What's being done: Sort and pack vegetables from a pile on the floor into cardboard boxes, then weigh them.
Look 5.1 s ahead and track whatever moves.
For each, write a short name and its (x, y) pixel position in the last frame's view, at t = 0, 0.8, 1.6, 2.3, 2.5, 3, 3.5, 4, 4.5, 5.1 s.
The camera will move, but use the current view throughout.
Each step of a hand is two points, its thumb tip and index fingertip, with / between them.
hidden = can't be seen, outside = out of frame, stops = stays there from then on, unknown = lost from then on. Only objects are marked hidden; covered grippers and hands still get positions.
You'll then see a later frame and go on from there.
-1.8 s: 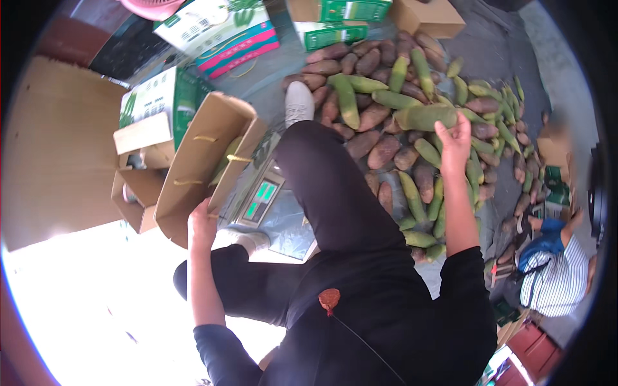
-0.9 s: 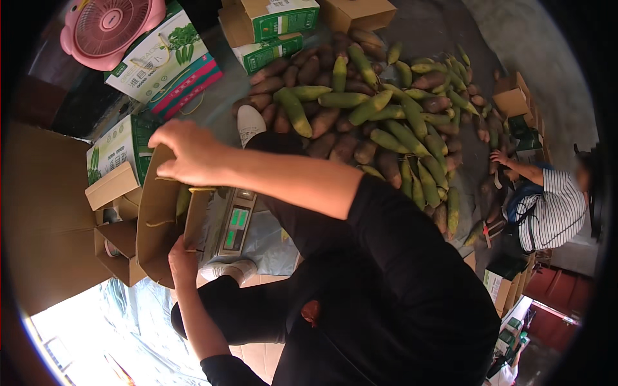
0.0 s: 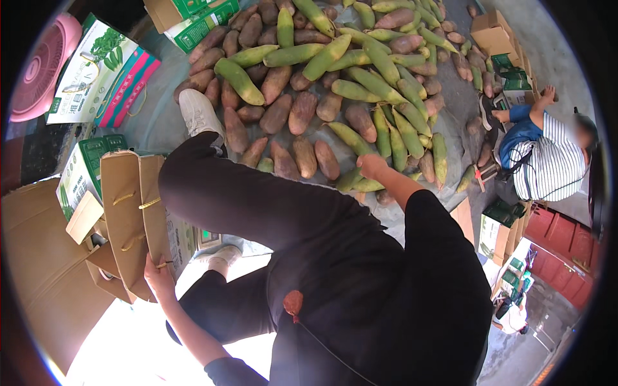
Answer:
green radish: (351, 139) (327, 140) (344, 132) (152, 75) (72, 173) (149, 243) hidden hidden hidden hidden
green radish: (349, 179) (349, 179) (349, 179) (349, 179) (349, 179) (349, 179) (349, 179) (349, 179) (349, 179) (337, 174)
left hand: (160, 258)/(155, 250) (160, 261)/(156, 255) (166, 261)/(157, 249) (163, 270)/(157, 260) (163, 272)/(156, 264) (162, 276)/(157, 267) (158, 274)/(148, 263) (157, 268)/(145, 262) (149, 268)/(143, 262) (151, 271)/(145, 265)
right hand: (360, 171)/(359, 163) (339, 139)/(336, 129) (350, 142)/(351, 127) (179, 50)/(180, 11) (76, 159)/(62, 123) (113, 237)/(113, 206) (293, 85)/(293, 76) (357, 165)/(359, 158) (358, 165)/(365, 154) (352, 160)/(356, 157)

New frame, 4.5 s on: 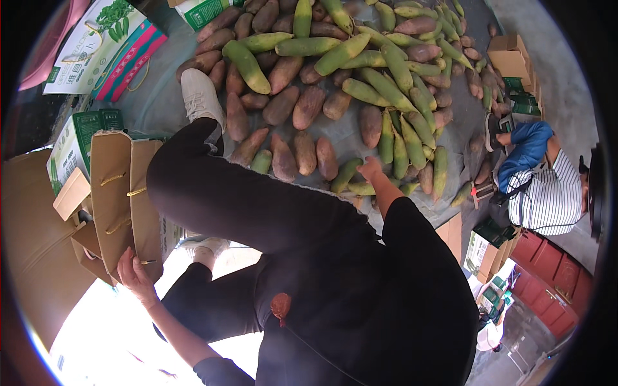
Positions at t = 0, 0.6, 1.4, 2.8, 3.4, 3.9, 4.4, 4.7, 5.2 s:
green radish: (346, 176) (335, 176) (164, 121) hidden hidden hidden hidden hidden hidden
green radish: (412, 143) (412, 143) (412, 143) (412, 143) (412, 143) (416, 143) (415, 149) (412, 150) (337, 129)
cardboard box with yellow rope handles: (127, 203) (126, 208) (122, 218) (123, 210) (123, 212) (122, 216) (121, 213) (122, 211) (126, 210)
left hand: (134, 259)/(128, 251) (136, 261)/(130, 254) (140, 258)/(134, 253) (123, 263)/(120, 255) (122, 264)/(118, 256) (120, 267)/(116, 259) stops
right hand: (355, 167)/(363, 157) (350, 161)/(354, 159) (279, 52)/(283, 20) (359, 188)/(358, 183) (381, 143)/(386, 135) (379, 125)/(389, 114) (383, 129)/(381, 124) (381, 135)/(378, 127) (357, 125)/(356, 118)

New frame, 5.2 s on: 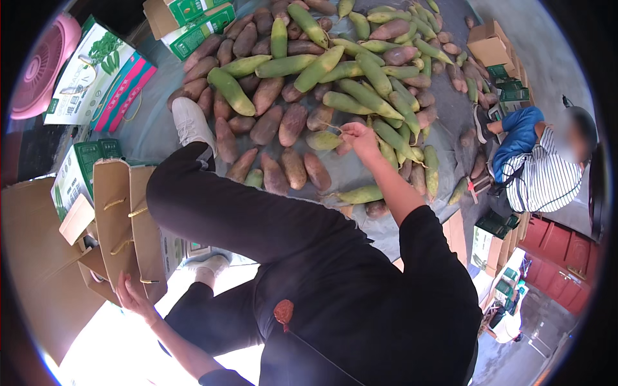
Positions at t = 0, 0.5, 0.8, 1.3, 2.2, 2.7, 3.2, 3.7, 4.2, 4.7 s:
green radish: (323, 141) (329, 138) (329, 137) (322, 134) (114, 236) (134, 243) stops
long green radish: (393, 139) (393, 139) (393, 139) (393, 139) (393, 139) (393, 139) (393, 139) (393, 139) (386, 143) (380, 148)
cardboard box with yellow rope handles: (130, 228) (130, 227) (130, 227) (131, 230) (133, 244) (131, 227) (131, 228) (128, 228) (124, 226) (130, 231)
left hand: (124, 281)/(120, 272) (123, 280)/(120, 272) (127, 278)/(123, 270) (125, 280)/(121, 273) (146, 280)/(142, 273) (140, 276)/(138, 270) (132, 277)/(131, 272) (130, 279)/(131, 277) (135, 278)/(133, 272) (131, 281)/(122, 272)
right hand: (344, 136)/(342, 129) (350, 125)/(349, 121) (348, 123)/(344, 120) (333, 121)/(328, 121) (75, 225)/(71, 216) (305, 102)/(302, 98) (383, 156)/(382, 152) (408, 160)/(415, 150) (397, 159)/(405, 151) (392, 169)/(395, 170)

